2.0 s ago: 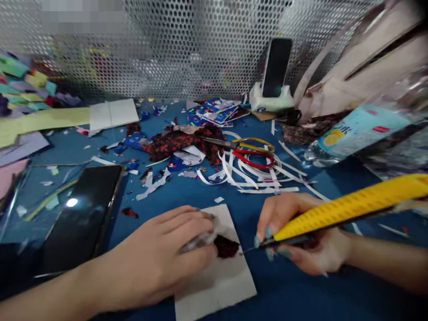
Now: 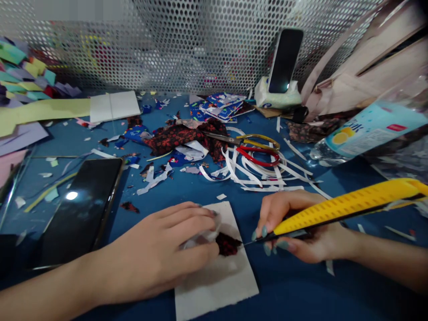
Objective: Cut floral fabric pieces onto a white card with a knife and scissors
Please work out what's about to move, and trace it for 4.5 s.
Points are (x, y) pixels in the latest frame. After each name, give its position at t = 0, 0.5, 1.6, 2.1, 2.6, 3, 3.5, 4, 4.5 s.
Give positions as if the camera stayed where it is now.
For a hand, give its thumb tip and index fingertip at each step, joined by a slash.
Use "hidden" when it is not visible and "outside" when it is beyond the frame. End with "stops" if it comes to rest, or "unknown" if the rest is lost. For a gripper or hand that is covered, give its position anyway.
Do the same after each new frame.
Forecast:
yellow utility knife: (338, 212) (352, 226) (343, 222) (330, 215) (337, 225) (328, 219) (341, 232) (334, 227) (345, 235)
right hand: (272, 248)/(272, 235) (268, 250)/(274, 243) (267, 252)/(268, 239) (270, 250)/(268, 236) (264, 254)/(265, 241) (270, 255)/(269, 239) (262, 257)/(266, 247) (265, 260)/(266, 244) (259, 262)/(263, 250)

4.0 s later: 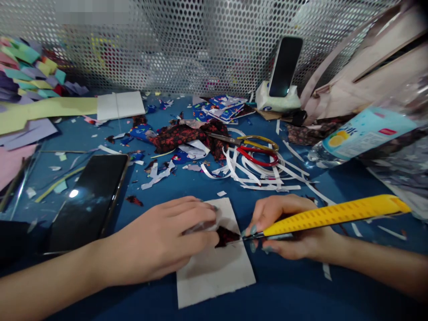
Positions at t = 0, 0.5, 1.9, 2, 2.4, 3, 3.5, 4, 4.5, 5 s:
yellow utility knife: (324, 218) (334, 225) (319, 216) (327, 221) (321, 219) (322, 218) (309, 205) (270, 178) (255, 178) (274, 185)
white card with floral fabric patch: (215, 254) (214, 255) (215, 254) (216, 255) (216, 255) (216, 255) (216, 255) (215, 260) (214, 261) (215, 263)
left hand: (198, 238)/(216, 244) (197, 240)/(216, 245) (197, 240)/(216, 246) (197, 239)/(217, 244) (197, 238)/(217, 243) (195, 238)/(215, 243) (194, 237)/(217, 244) (195, 240)/(220, 249) stops
right hand: (261, 249)/(263, 235) (256, 251)/(259, 240) (254, 245)/(254, 235) (257, 246)/(259, 234) (258, 249)/(258, 237) (258, 247)/(259, 236) (261, 246)/(258, 212) (255, 203)/(246, 172) (258, 202)/(246, 196) (270, 208)/(260, 194)

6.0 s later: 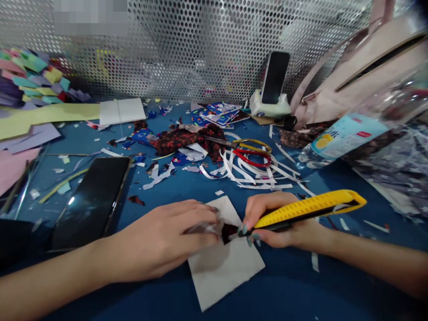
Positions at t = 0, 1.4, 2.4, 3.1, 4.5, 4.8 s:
yellow utility knife: (301, 211) (297, 207) (303, 215) (313, 225) (326, 206) (316, 199)
right hand: (250, 236)/(247, 231) (252, 230)/(252, 227) (249, 239)/(247, 236) (251, 247)/(252, 242) (267, 209)/(262, 225) (264, 209)/(258, 221)

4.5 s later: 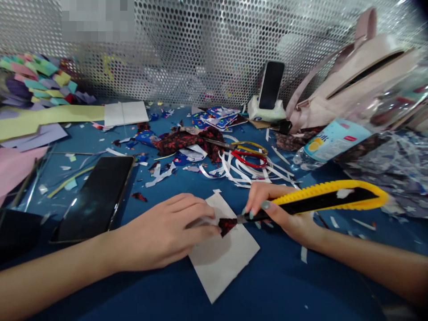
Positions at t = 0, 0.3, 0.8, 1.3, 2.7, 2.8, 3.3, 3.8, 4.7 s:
yellow utility knife: (311, 200) (303, 194) (298, 196) (301, 199) (302, 196) (302, 195) (304, 198) (302, 194) (305, 181)
right hand: (260, 203)/(256, 219) (258, 203)/(252, 216) (260, 216)/(252, 225) (253, 218)/(257, 229) (260, 215)/(257, 226) (258, 215)/(257, 227) (253, 217)/(258, 229) (254, 212)/(258, 225) (272, 182)/(260, 196)

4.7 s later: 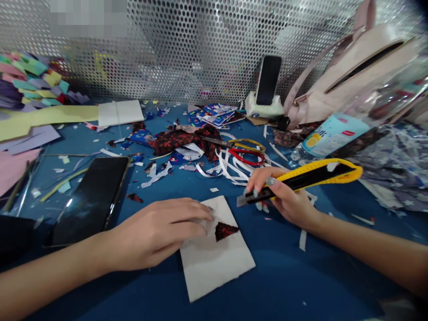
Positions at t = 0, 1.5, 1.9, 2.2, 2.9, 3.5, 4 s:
yellow utility knife: (302, 178) (292, 222) (292, 219) (304, 236) (307, 237) (303, 222) (313, 226)
white card with floral fabric patch: (214, 249) (230, 240) (230, 240) (229, 244) (228, 244) (231, 247) (232, 248)
small crumpled translucent white wrapper: (206, 226) hidden hidden hidden (224, 236) (224, 236) (219, 238)
left hand: (189, 234)/(210, 240) (208, 266)/(222, 250) (211, 268)/(223, 247) (209, 269)/(224, 247) (201, 255)/(226, 248) (198, 258)/(226, 252) (201, 258)/(227, 251)
right hand: (269, 180)/(257, 194) (257, 233)/(243, 231) (255, 224)/(244, 226) (257, 238)/(244, 238) (254, 234)/(245, 235) (268, 223)/(252, 232) (275, 225)/(255, 232)

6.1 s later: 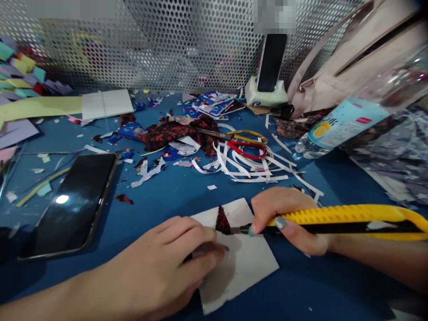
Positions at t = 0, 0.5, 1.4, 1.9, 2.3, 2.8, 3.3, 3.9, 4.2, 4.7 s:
yellow utility knife: (331, 220) (313, 199) (317, 198) (309, 209) (323, 200) (321, 201) (326, 210) (322, 202) (321, 211) (345, 248)
white card with floral fabric patch: (231, 254) (231, 254) (231, 253) (205, 233) (204, 232) (204, 232) (205, 232) (203, 236) (201, 236) (197, 246)
small crumpled translucent white wrapper: (217, 243) (218, 243) (217, 243) (195, 211) (197, 209) (198, 208) (183, 216) (178, 220) hidden hidden
left hand: (197, 265)/(225, 257) (195, 267)/(225, 259) (193, 264)/(224, 258) (176, 218)/(190, 222) (182, 224)/(202, 217) (181, 221)/(204, 217) (172, 217)/(195, 206) (184, 223)/(195, 225) (170, 236)/(186, 225) (194, 278)/(202, 258)
right hand: (280, 229)/(259, 239) (271, 194)/(250, 199) (272, 192)/(248, 197) (265, 208)/(239, 202) (276, 197)/(249, 210) (275, 198)/(250, 212) (274, 204)/(251, 217) (272, 196)/(248, 208) (276, 206)/(248, 213) (277, 203)/(252, 197)

